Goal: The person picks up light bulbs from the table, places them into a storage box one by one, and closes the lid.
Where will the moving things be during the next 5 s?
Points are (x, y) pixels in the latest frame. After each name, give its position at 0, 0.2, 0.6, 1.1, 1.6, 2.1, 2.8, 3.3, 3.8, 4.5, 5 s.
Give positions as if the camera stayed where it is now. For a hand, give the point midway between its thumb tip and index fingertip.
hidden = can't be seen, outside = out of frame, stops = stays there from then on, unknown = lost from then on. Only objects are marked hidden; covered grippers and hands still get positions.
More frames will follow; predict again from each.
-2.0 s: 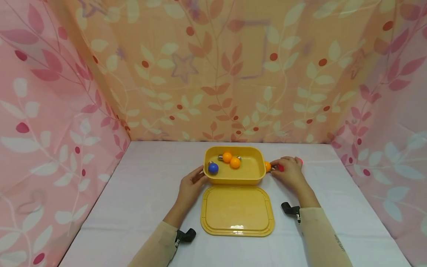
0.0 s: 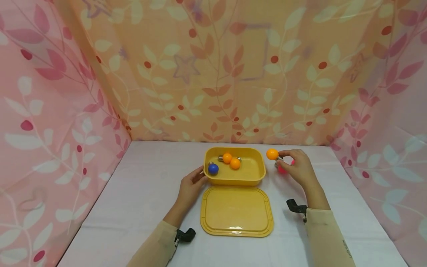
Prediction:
orange light bulb: (272, 154) (270, 154) (268, 154) (263, 155) (252, 158) (243, 157) (228, 159) (224, 160) (223, 167) (227, 176) (227, 176)
right hand: (278, 158) (277, 158) (274, 158) (269, 159) (258, 161) (248, 159) (233, 159) (227, 160) (226, 164) (234, 155) (248, 156)

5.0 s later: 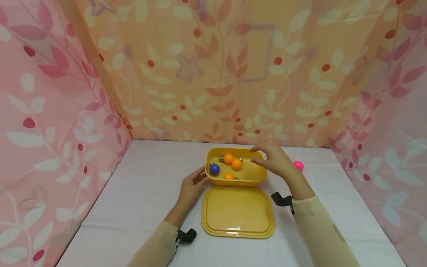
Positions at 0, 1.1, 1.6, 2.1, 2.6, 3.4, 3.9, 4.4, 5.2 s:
pink light bulb: (285, 170) (285, 170) (285, 170) (285, 170) (285, 170) (283, 170) (282, 170) (283, 166) (280, 159)
right hand: (251, 157) (277, 161) (287, 159) (289, 163) (288, 168) (284, 170) (284, 171) (286, 167) (281, 160)

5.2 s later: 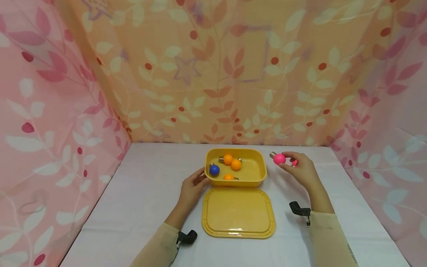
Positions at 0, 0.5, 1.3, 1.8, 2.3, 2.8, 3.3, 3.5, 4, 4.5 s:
pink light bulb: (279, 159) (270, 160) (247, 158) (236, 162) (233, 167) (237, 174) stops
right hand: (280, 159) (271, 160) (248, 159) (237, 162) (233, 166) (231, 161) (233, 159) (236, 161) (246, 164) (262, 160)

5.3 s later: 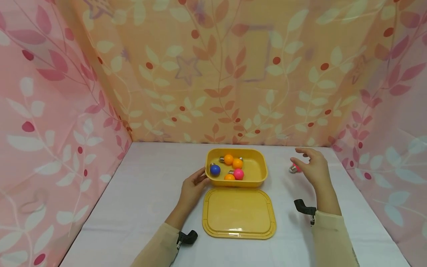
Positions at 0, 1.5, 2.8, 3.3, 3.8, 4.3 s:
pink light bulb: (298, 168) (298, 165) (297, 161) (294, 155) (285, 151) (268, 150)
right hand: (295, 154) (301, 165) (300, 161) (297, 155) (288, 152) (269, 150)

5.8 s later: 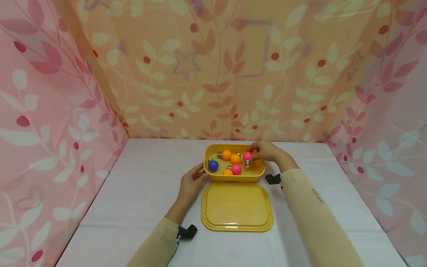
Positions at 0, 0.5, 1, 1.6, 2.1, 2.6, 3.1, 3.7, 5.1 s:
pink light bulb: (248, 156) (246, 160) (254, 163) stops
left hand: (205, 169) (205, 169) (205, 169) (205, 169) (204, 169) (201, 180) (202, 194) (203, 200) (204, 207)
right hand: (248, 157) (247, 156) (246, 152) (252, 154) (260, 163) (266, 175) (270, 187) (270, 195) (269, 204)

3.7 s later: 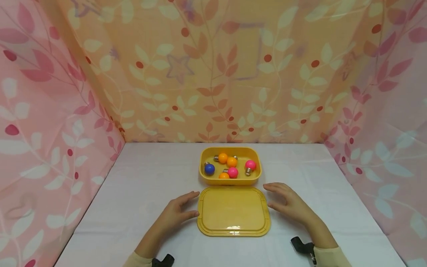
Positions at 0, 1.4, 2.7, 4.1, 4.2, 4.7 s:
yellow plastic box lid: (234, 211) (234, 211) (233, 203) (231, 194) (230, 192) (230, 188)
left hand: (198, 204) (199, 212) (196, 201) (193, 201) (193, 201) (193, 197)
right hand: (266, 198) (266, 207) (268, 200) (269, 200) (268, 200) (268, 197)

